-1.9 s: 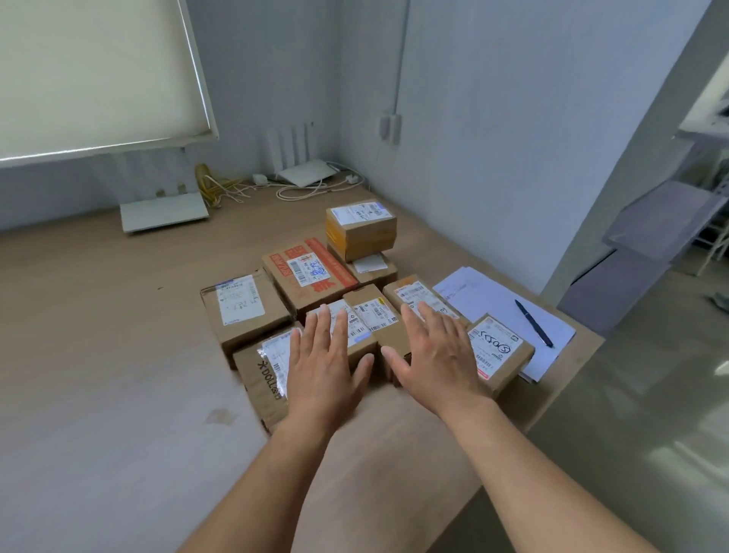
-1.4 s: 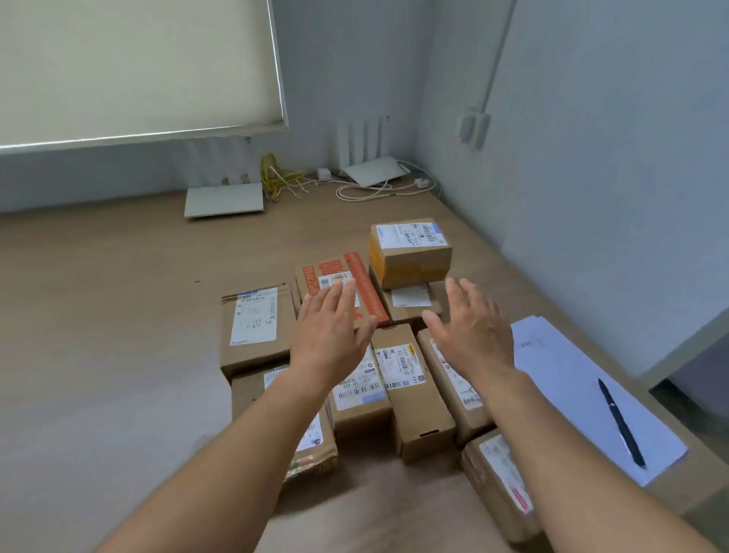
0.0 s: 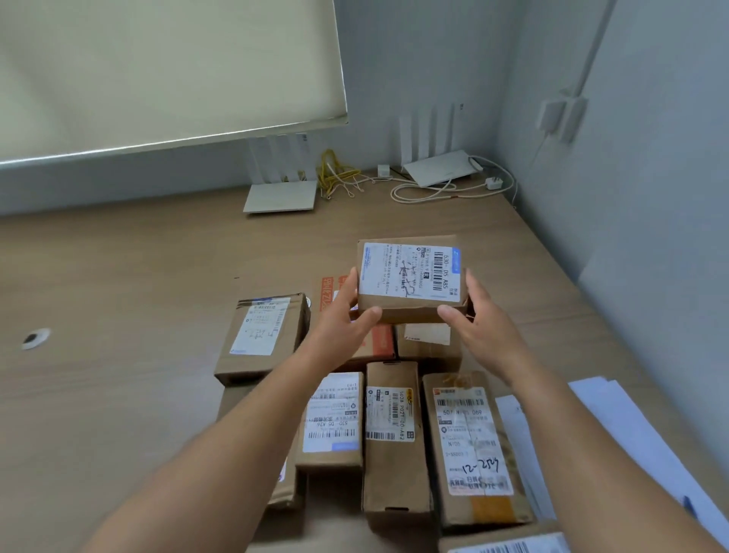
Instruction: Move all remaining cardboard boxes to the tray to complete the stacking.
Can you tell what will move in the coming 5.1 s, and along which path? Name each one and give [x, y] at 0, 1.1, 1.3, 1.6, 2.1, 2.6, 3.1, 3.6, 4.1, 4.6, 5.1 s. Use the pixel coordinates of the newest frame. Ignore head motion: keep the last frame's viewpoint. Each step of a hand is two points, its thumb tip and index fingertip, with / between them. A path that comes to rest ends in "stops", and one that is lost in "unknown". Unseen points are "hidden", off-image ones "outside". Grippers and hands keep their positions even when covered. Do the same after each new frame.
cardboard box with yellow tape and blue-marked label: [411, 277] outside outside outside outside outside outside outside outside outside outside
left hand: [377, 307]/[358, 263] outside outside outside outside outside outside outside outside outside outside
right hand: [438, 305]/[457, 264] outside outside outside outside outside outside outside outside outside outside

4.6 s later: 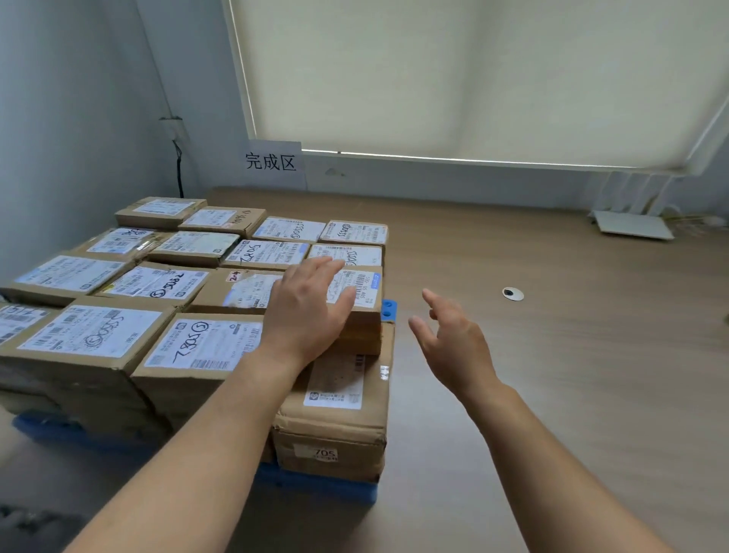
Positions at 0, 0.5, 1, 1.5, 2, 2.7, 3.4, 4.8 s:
left hand: [352, 285]/[341, 260] [499, 378]/[481, 348] outside outside outside outside outside outside
right hand: [413, 313]/[425, 282] [523, 395]/[536, 359] outside outside outside outside outside outside

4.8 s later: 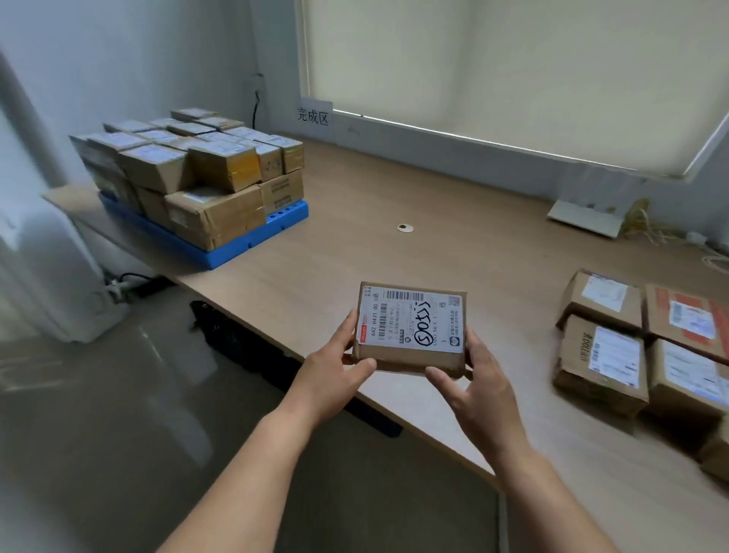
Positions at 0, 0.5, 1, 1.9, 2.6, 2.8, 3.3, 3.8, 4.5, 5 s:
cardboard box with red-logo label marked 0555: [411, 326] [270, 272] [216, 194] [196, 162] [193, 175] [195, 173] stops
left hand: [374, 356]/[359, 299] [231, 297]/[217, 254] [179, 202]/[172, 173] [161, 162]/[168, 141] [158, 170]/[168, 151] [155, 167]/[166, 155] [157, 167]/[167, 155] [151, 158]/[163, 149] [293, 292]/[311, 286] [380, 343]/[418, 305]
right hand: [426, 369]/[456, 320] [281, 300]/[308, 260] [228, 215]/[250, 186] [194, 182]/[216, 165] [191, 195]/[211, 174] [194, 192]/[214, 174] [191, 192]/[212, 172] [199, 185]/[221, 168] [310, 310]/[336, 288] [411, 372]/[457, 359]

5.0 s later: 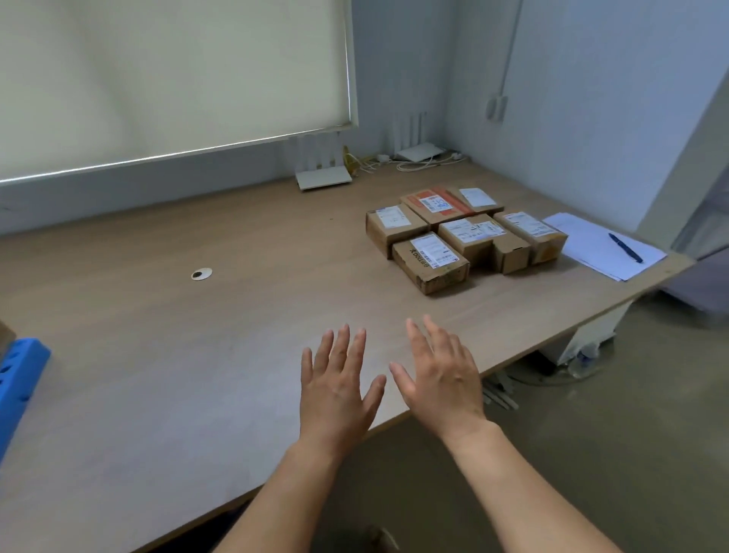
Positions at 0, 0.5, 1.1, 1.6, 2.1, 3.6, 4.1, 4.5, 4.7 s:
DOLL cardboard box with green tape: [431, 261] [431, 261] [430, 253] [429, 258] [416, 259] outside hidden hidden hidden
left hand: [379, 376]/[358, 318] [423, 284]/[401, 254] [430, 266]/[406, 255] [431, 279]/[422, 267] [436, 284]/[422, 264] outside unknown
right hand: [394, 374]/[415, 329] [439, 293]/[455, 264] [457, 256]/[467, 249] [458, 269]/[456, 261] [451, 280]/[443, 251] outside outside unknown

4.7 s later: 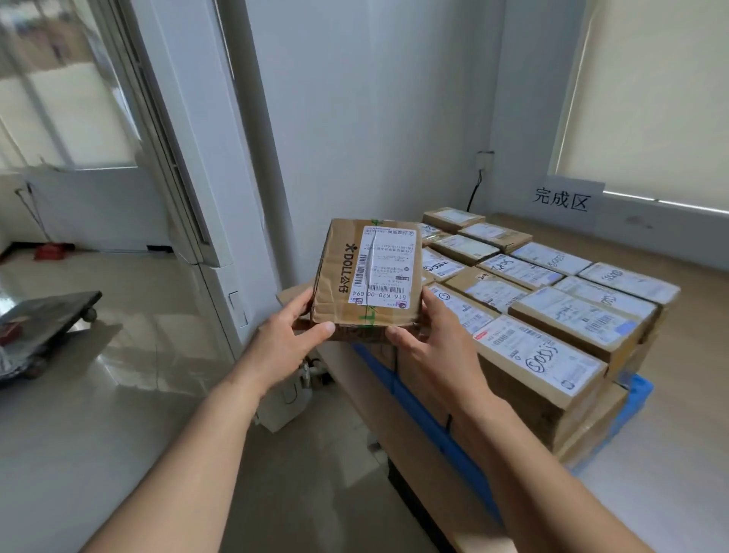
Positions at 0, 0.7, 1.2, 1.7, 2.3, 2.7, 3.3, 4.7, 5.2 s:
DOLL cardboard box with green tape: [369, 276] [433, 212] [485, 222] [491, 231] [488, 228] stops
left hand: [333, 321]/[317, 278] [392, 223]/[398, 205] [435, 225]/[448, 207] [442, 230]/[455, 221] [444, 222]/[454, 205] [444, 227]/[457, 205] [507, 361]/[535, 339] unknown
right hand: [386, 326]/[398, 285] [428, 229]/[444, 223] [462, 228]/[477, 220] [468, 232]/[484, 223] [474, 233]/[502, 219] [465, 240]/[489, 222] [545, 412]/[586, 380] unknown

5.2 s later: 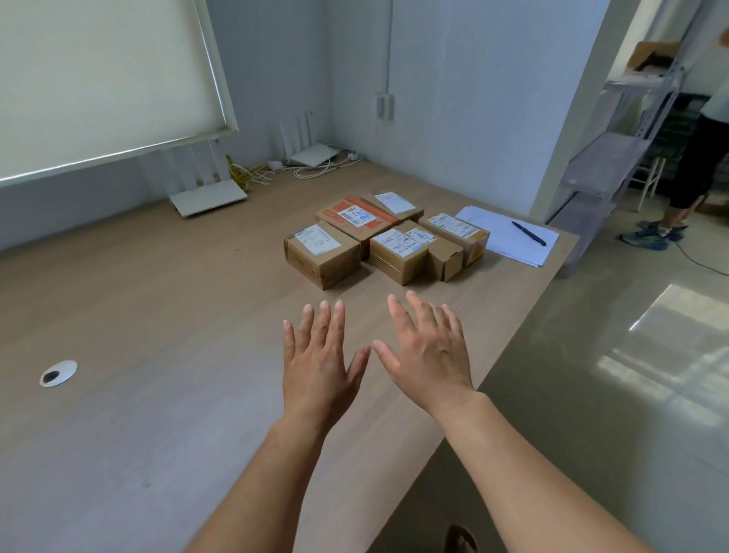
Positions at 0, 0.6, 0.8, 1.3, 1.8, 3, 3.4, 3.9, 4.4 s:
creased cardboard box with white label: [322, 252] [322, 252] [322, 252] [322, 252] [320, 251] [332, 264] [298, 309] [44, 524] hidden
left hand: [366, 337]/[336, 292] [440, 271]/[412, 244] [429, 268]/[399, 243] [355, 253]/[324, 239] [318, 254]/[298, 256] [356, 308]/[317, 274] [334, 366]/[281, 329] outside unknown
right hand: [377, 348]/[399, 301] [446, 278]/[452, 247] [436, 275]/[440, 247] [369, 243]/[368, 221] [342, 240]/[345, 236] [386, 290]/[364, 241] [374, 335]/[335, 274] outside/[129, 437] unknown

